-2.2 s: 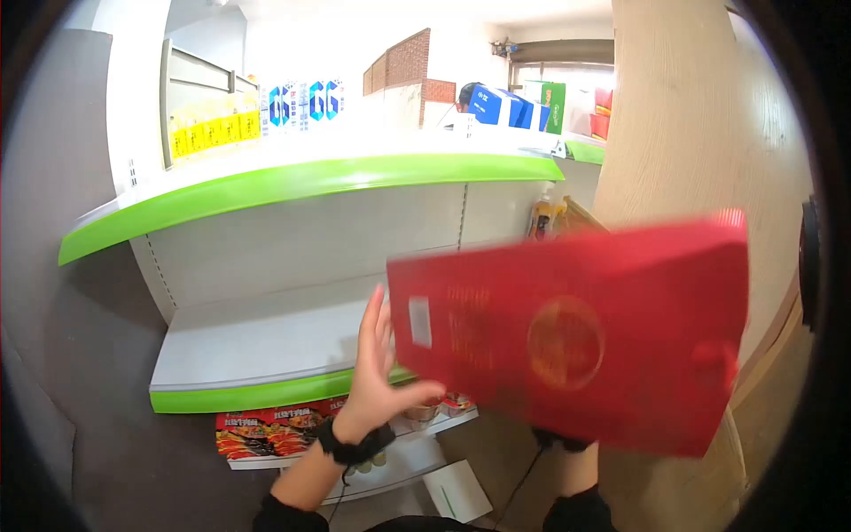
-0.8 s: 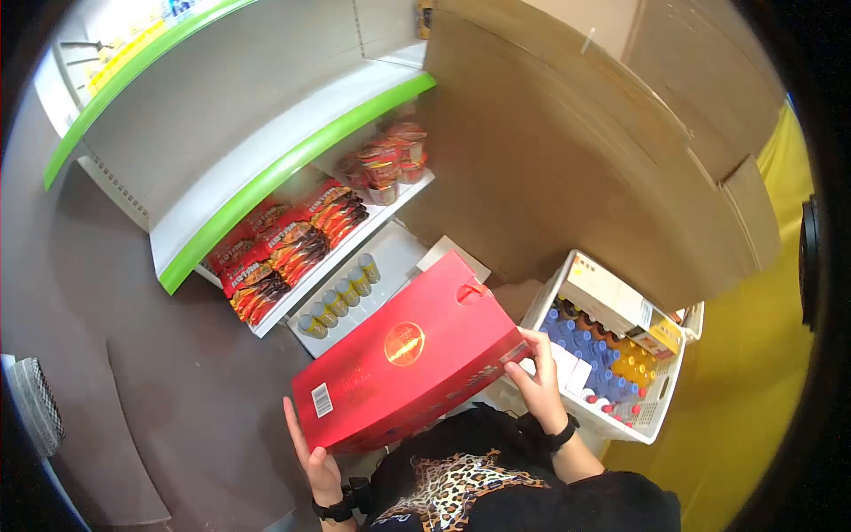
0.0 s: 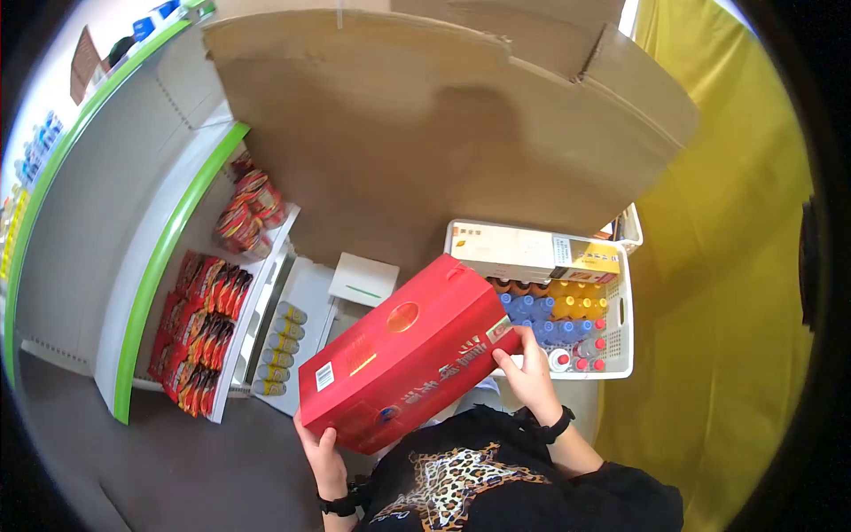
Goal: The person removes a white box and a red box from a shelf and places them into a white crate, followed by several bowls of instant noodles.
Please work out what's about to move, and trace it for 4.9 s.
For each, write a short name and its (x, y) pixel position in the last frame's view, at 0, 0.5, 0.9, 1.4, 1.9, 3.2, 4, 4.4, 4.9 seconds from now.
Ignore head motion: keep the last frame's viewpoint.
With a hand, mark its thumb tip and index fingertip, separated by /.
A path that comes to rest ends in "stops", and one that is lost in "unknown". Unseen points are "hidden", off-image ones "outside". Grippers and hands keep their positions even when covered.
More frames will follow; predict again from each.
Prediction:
red liquor gift box: (406, 354) (494, 308) (519, 296) (497, 298) (501, 296) stops
left hand: (333, 430)/(305, 401) (455, 327)/(427, 300) (492, 285)/(477, 263) (468, 298)/(456, 289) (478, 322)/(463, 304) (301, 460)/(289, 453) (300, 498)/(293, 490) (279, 466)/(272, 459) (249, 351)/(243, 345)
right hand: (497, 353)/(510, 332) (564, 305)/(576, 304) (573, 317)/(580, 318) (544, 320)/(548, 320) (544, 311)/(558, 293) (444, 346)/(456, 315) (384, 404)/(389, 385) (338, 379)/(342, 362) (357, 274)/(365, 264)

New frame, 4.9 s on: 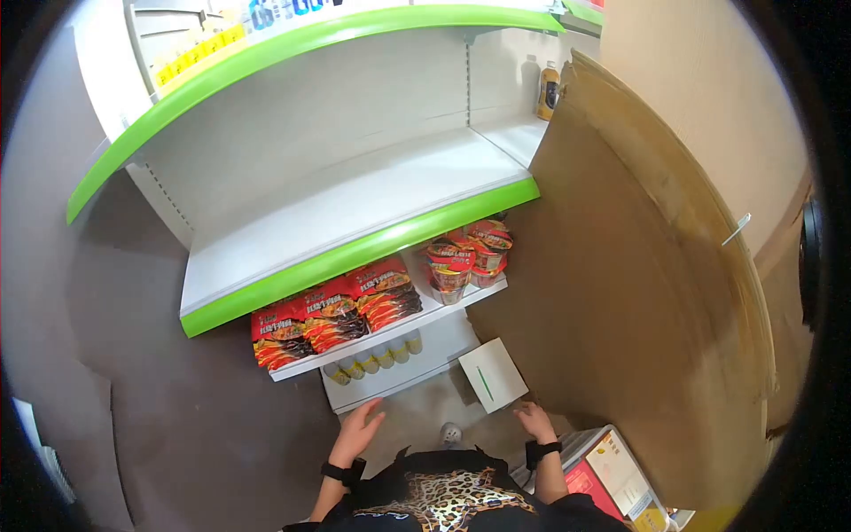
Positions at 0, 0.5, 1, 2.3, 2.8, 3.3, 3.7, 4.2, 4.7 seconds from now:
red instant noodle bowl: (451, 263) (451, 263) (451, 263) (491, 355) (503, 454) outside outside outside outside
left hand: (380, 415)/(376, 399) (421, 380)/(417, 365) (423, 293)/(423, 283) (483, 320)/(480, 328) (502, 418)/(502, 419) outside outside outside outside
right hand: (515, 412)/(525, 403) (504, 411)/(511, 407) (490, 338)/(494, 330) (490, 380)/(508, 375) (485, 489)/(516, 487) outside outside outside outside

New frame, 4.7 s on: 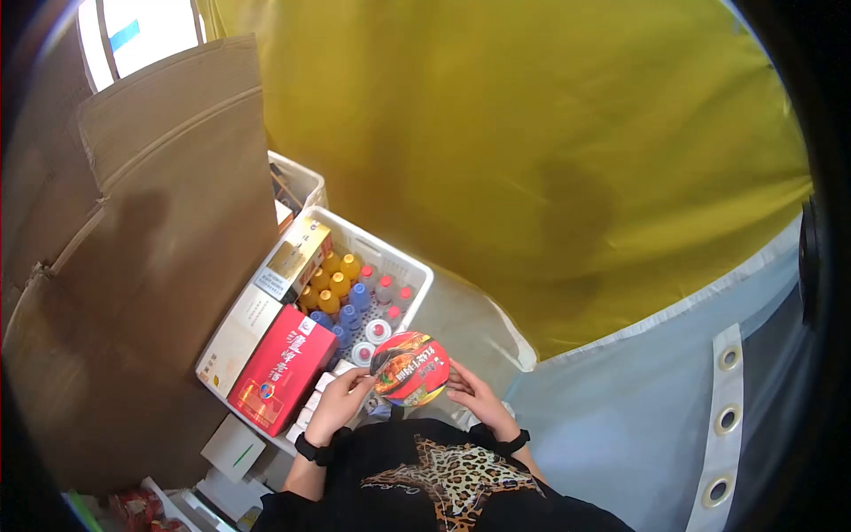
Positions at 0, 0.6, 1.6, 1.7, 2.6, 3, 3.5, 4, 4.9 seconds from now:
red instant noodle bowl: (410, 370) (347, 366) (380, 293) (384, 290) stops
left hand: (371, 382)/(369, 376) (315, 387)/(316, 383) (367, 308)/(359, 314) (369, 305)/(364, 311) (374, 292)/(373, 301) (370, 299)/(375, 306) (354, 311)/(354, 314) (355, 362)/(350, 361) outside
right hand: (449, 396)/(449, 361) (379, 359)/(377, 347) (392, 259)/(395, 257) (395, 257)/(399, 256) (405, 277)/(406, 270) (411, 283)/(411, 275) (408, 281)/(407, 275) (387, 316)/(376, 311) (386, 516)/(375, 512)

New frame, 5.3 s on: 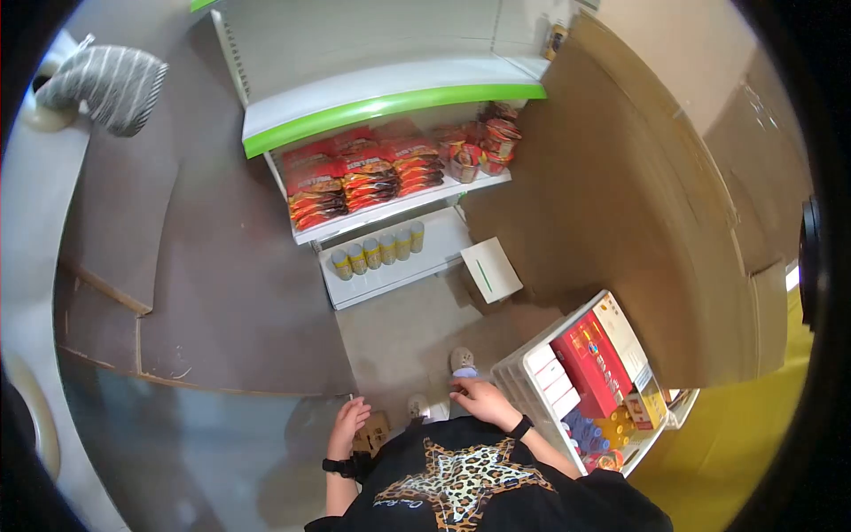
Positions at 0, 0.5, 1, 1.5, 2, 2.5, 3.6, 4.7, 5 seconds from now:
red instant noodle bowl: (500, 137) (500, 137) (500, 137) (500, 137) (500, 137) (500, 137) (502, 154) (507, 228) (519, 258)
left hand: (357, 402)/(363, 399) (341, 387)/(346, 384) (364, 315)/(366, 315) (401, 232)/(401, 238) (421, 214)/(419, 221) (449, 168)/(449, 175) (492, 133)/(490, 139) (514, 191)/(509, 198) (525, 225)/(522, 223)
right hand: (456, 395)/(456, 385) (437, 372)/(435, 362) (476, 273)/(473, 269) (510, 204)/(509, 204) (525, 224)/(523, 227) (515, 185)/(514, 186) (516, 151)/(518, 157) (516, 241)/(511, 247) (532, 267)/(524, 273)

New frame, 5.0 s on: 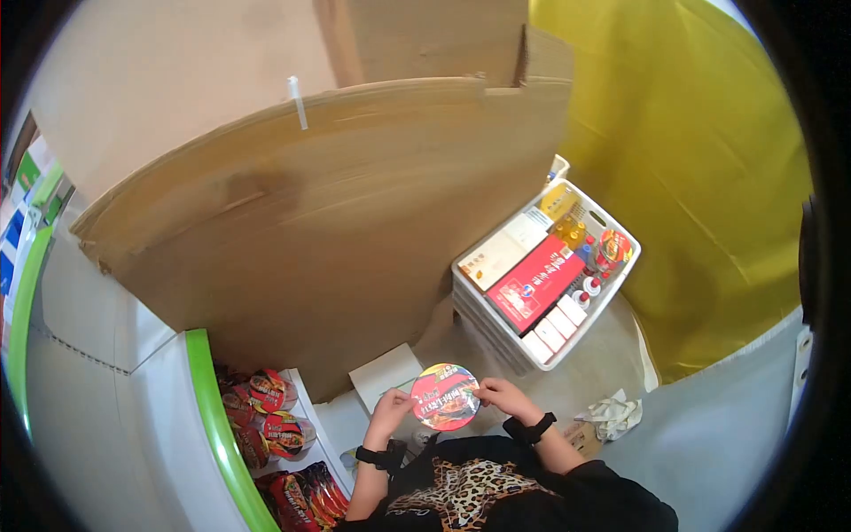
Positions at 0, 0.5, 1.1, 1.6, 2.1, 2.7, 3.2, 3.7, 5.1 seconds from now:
red instant noodle bowl: (445, 396) (556, 390) (626, 379) (658, 349) (673, 298) (638, 267) (624, 229) (602, 200) (595, 205)
left hand: (413, 398)/(409, 399) (531, 386)/(524, 398) (608, 369)/(601, 379) (646, 334)/(635, 338) (656, 286)/(650, 291) (617, 271)/(612, 276) (607, 238)/(603, 244) (593, 208)/(586, 213) (595, 221)/(585, 227)
right hand: (475, 392)/(480, 399) (577, 380)/(582, 391) (640, 377)/(639, 387) (667, 355)/(665, 366) (686, 308)/(683, 317) (651, 269)/(653, 275) (636, 230)/(636, 234) (612, 198)/(612, 202) (608, 222)/(598, 207)

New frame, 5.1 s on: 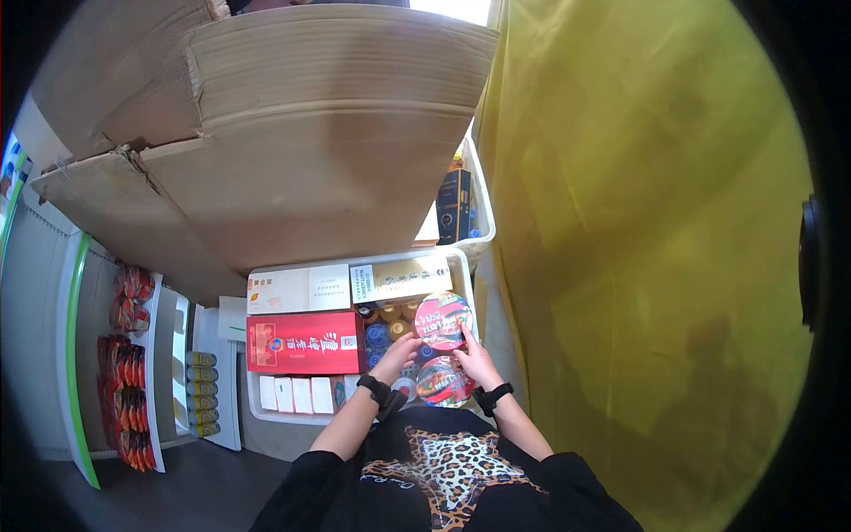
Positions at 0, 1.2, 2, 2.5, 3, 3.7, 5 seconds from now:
red instant noodle bowl: (444, 383) (442, 383) (410, 374) (390, 338) stops
left hand: (419, 340)/(417, 333) (422, 381)/(420, 390) (396, 367)/(388, 360) (383, 329)/(375, 314) (400, 369)/(390, 343) (388, 358)/(396, 326) (402, 361)/(396, 330)
right hand: (456, 352)/(464, 323) (455, 377)/(467, 361) (438, 383)/(436, 370) (416, 366)/(412, 350) (406, 364)/(403, 346) (452, 342)/(439, 349) (447, 353)/(437, 362)

